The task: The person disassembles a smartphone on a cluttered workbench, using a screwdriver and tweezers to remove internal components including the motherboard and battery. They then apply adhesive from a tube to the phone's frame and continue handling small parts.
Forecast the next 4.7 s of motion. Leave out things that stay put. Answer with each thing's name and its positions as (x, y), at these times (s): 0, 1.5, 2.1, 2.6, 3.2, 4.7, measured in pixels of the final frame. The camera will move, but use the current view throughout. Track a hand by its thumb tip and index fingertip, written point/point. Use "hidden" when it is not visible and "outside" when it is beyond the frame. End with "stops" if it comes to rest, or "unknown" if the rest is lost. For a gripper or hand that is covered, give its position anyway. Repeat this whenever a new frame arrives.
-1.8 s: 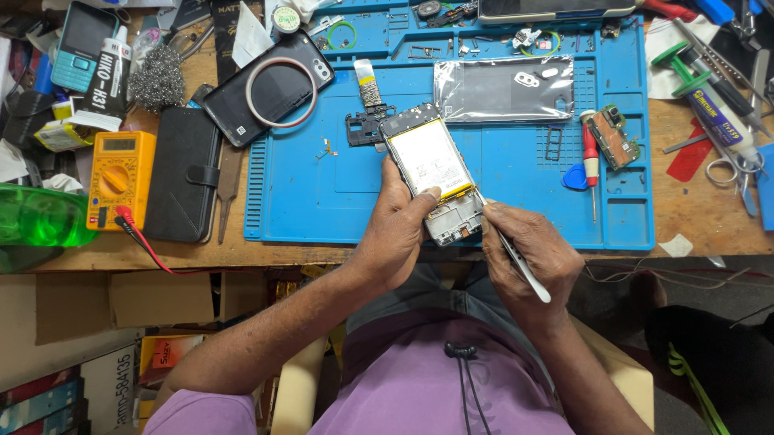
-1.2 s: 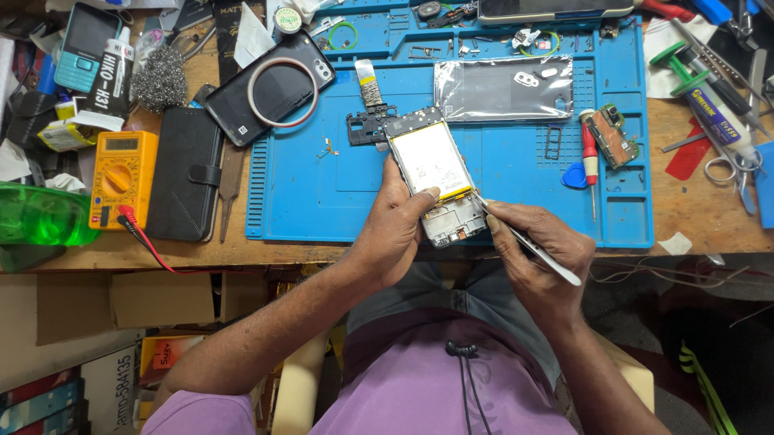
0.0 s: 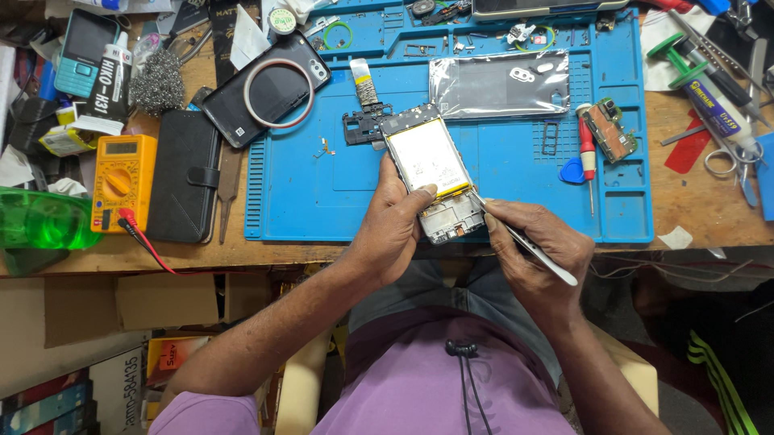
metal tweezers: (527, 244) (539, 225) (520, 246) (511, 251) (513, 255) (561, 211)
right hand: (489, 218)/(492, 203) (496, 213)/(494, 196) (487, 220)/(492, 205) (481, 218)/(488, 200) (480, 217)/(488, 202) (545, 207)/(541, 165)

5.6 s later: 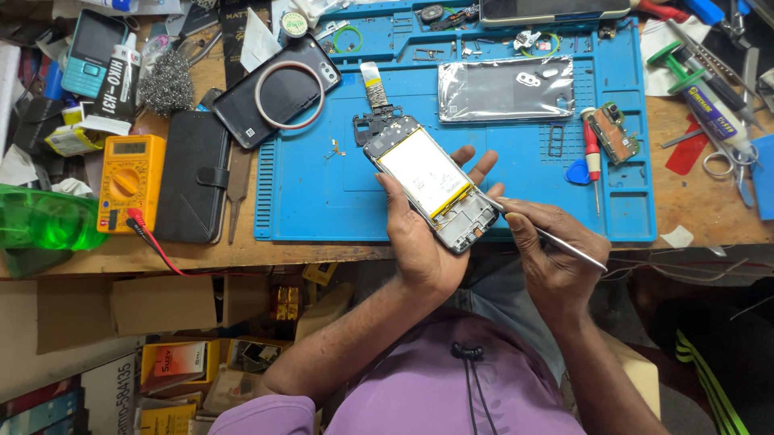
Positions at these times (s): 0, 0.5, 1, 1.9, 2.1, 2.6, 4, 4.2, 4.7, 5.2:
metal tweezers: (545, 234) (541, 230) (543, 228) (545, 231) (543, 229) (544, 232) (567, 210) (555, 228) (546, 228) (524, 247)
left hand: (374, 178)/(432, 138) (378, 174)/(434, 137) (378, 173)/(437, 137) (379, 171)/(443, 138) (378, 171)/(443, 139) (380, 170)/(444, 139) (379, 170)/(453, 140) stops
right hand: (507, 216)/(508, 203) (500, 211)/(503, 199) (506, 208)/(505, 197) (504, 211)/(504, 200) (504, 209)/(503, 199) (504, 209)/(505, 201) (539, 197)/(525, 193) (517, 211)/(514, 200) (505, 213)/(505, 201) (487, 220)/(494, 207)

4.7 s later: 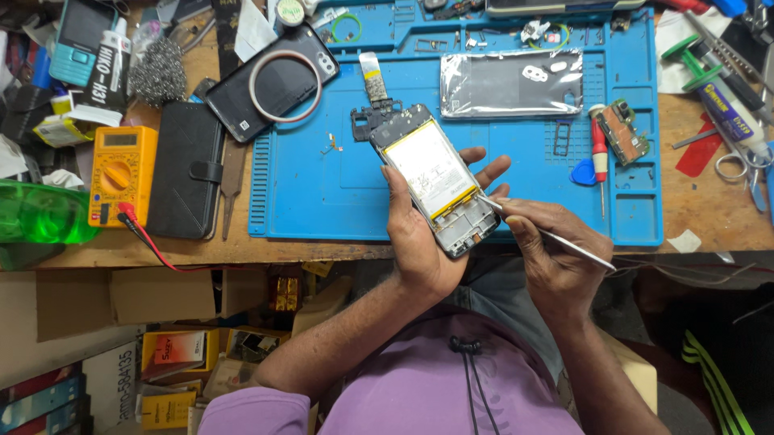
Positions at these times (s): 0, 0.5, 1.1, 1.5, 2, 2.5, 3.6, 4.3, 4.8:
metal tweezers: (550, 234) (527, 253) (518, 263) (513, 265) (517, 264) (515, 267) (521, 266) (603, 243) (519, 202)
left hand: (377, 171)/(452, 139) (381, 171)/(451, 142) (380, 175)/(452, 146) (385, 179)/(457, 154) (387, 177)/(460, 155) (391, 180)/(467, 160) (391, 180)/(468, 160) (390, 180)/(465, 157) (400, 184)/(474, 161)
right hand: (508, 218)/(507, 205) (489, 224)/(496, 211) (481, 232)/(487, 216) (482, 230)/(488, 216) (480, 230)/(486, 216) (482, 230)/(489, 216) (483, 229)/(493, 212) (562, 200)/(543, 208) (486, 205)/(490, 193)

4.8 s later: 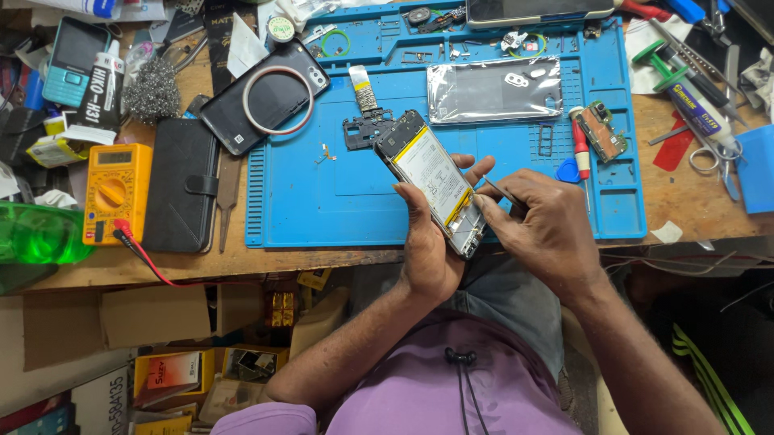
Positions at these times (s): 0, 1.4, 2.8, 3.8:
opened smartphone frame with battery: (431, 181) (438, 184) (445, 351) (439, 210)
metal tweezers: (510, 199) (518, 190) (557, 324) (577, 213)
left hand: (395, 187)/(465, 162) (399, 184)/(472, 161) (395, 413)/(379, 299) (439, 267)/(431, 184)
right hand: (479, 204)/(482, 192) (491, 197)/(498, 195) (498, 394)/(521, 335) (594, 223)/(548, 174)

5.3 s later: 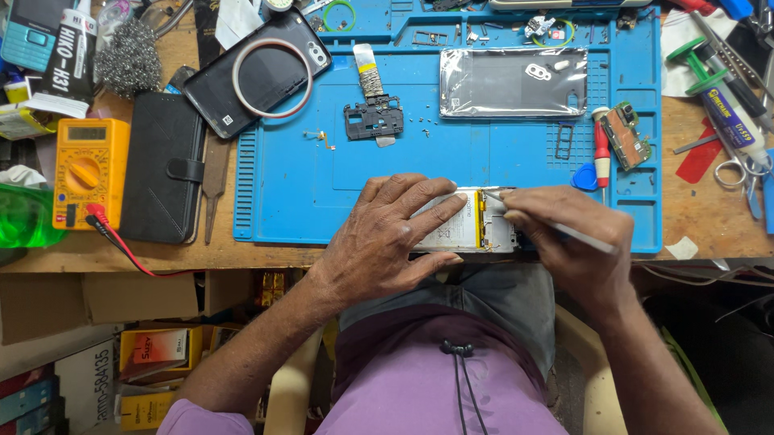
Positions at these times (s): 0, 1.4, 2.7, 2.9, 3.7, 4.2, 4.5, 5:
opened smartphone frame with battery: (450, 220) (449, 222) (457, 237) stops
metal tweezers: (553, 224) (525, 252) (587, 282) (701, 238) (626, 130) (591, 206) stops
small orange flex cable: (324, 139) (324, 139) (324, 139) hidden hidden hidden (438, 213) (486, 203)
left hand: (451, 266)/(461, 198) (452, 270)/(457, 201) (491, 228)/(485, 219) (384, 185)/(364, 189) (305, 136)/(314, 124) (333, 156)/(321, 150) (407, 222)/(417, 218) (457, 196)/(453, 176)
right hand: (512, 214)/(510, 198) (497, 229)/(494, 210) (541, 258)/(542, 239) (668, 238)/(652, 234) (629, 165)/(653, 136) (560, 219)/(581, 185) (474, 202)/(452, 194) (508, 205)/(506, 185)

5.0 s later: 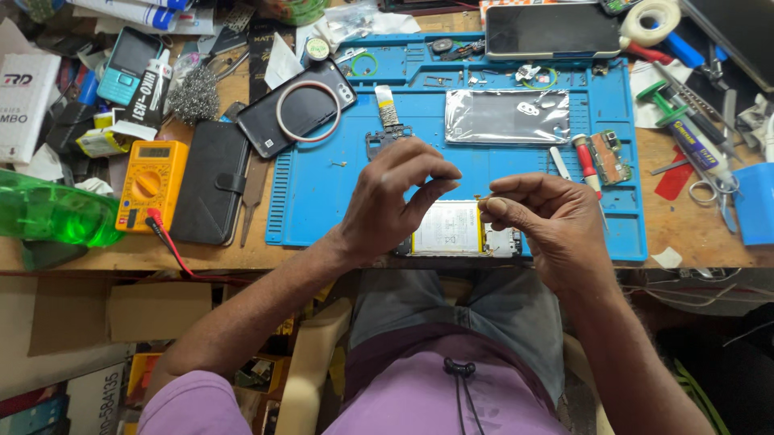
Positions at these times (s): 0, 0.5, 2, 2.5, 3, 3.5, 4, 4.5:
black and white adhesive tube: (149, 93) (149, 93) (153, 96) (221, 97) (322, 181) (476, 309) (515, 321) (527, 331)
small orange flex cable: (480, 199) (490, 198) (507, 197) stops
left hand: (455, 189)/(452, 175) (485, 178)/(474, 185) (130, 103)/(114, 86) (195, 114)/(191, 101) unknown
right hand: (499, 203)/(497, 189) (524, 183)/(512, 174) unknown

